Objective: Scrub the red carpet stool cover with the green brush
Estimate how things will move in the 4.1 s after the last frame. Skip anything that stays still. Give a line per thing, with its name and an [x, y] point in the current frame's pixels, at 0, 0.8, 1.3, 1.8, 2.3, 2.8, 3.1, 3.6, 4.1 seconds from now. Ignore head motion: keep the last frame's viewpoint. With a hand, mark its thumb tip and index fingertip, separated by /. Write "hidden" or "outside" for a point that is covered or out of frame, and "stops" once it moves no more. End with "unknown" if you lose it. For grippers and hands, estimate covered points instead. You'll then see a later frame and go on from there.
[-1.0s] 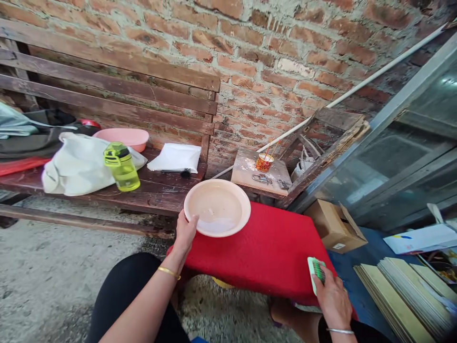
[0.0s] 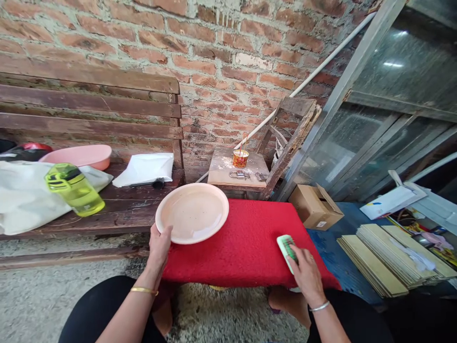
green scrub brush: [288, 251] [249, 232] [280, 229] [283, 226] [238, 235] [260, 224] [230, 238] [249, 228] [287, 225]
right hand: [290, 256]/[289, 246] [253, 239]/[250, 233] [282, 232]/[282, 226] [283, 228]/[283, 223] [246, 238]/[240, 233] [263, 228]/[262, 223] [237, 242]/[233, 238] [254, 235]/[251, 229] [285, 223]/[283, 221]

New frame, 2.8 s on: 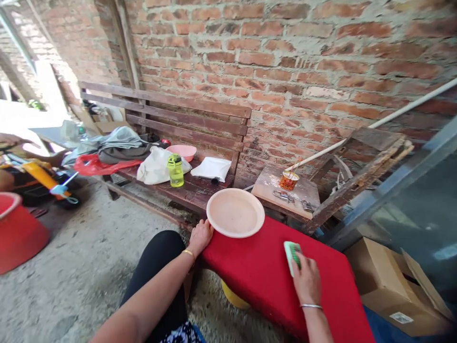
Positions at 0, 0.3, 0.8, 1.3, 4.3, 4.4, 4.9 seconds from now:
green scrub brush: [293, 255] [256, 252] [279, 253] [330, 277] hidden [292, 234] [291, 230]
right hand: [295, 261]/[295, 256] [263, 260]/[260, 254] [283, 262]/[281, 255] [327, 272]/[325, 269] unknown

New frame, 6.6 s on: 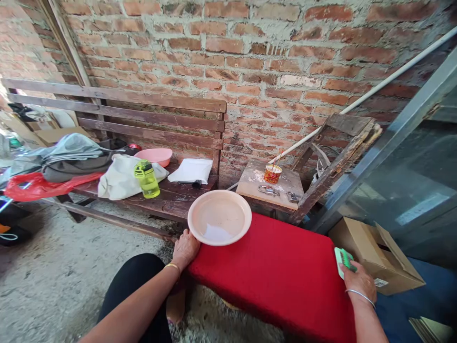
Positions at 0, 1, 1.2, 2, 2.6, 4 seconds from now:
green scrub brush: [344, 261] [255, 244] [303, 260] [294, 269] [305, 269] [237, 264]
right hand: [345, 260]/[347, 260] [260, 252]/[261, 243] [304, 264]/[307, 257] [296, 275]/[297, 266] [306, 277]/[309, 268] [236, 266]/[240, 257]

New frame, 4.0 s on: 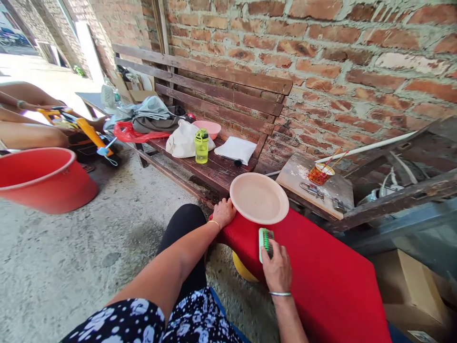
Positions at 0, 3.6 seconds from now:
green scrub brush: [266, 244] [309, 247]
left hand: [235, 205]/[231, 203] [305, 253]/[309, 242]
right hand: [266, 245]/[269, 240] [318, 323]/[309, 304]

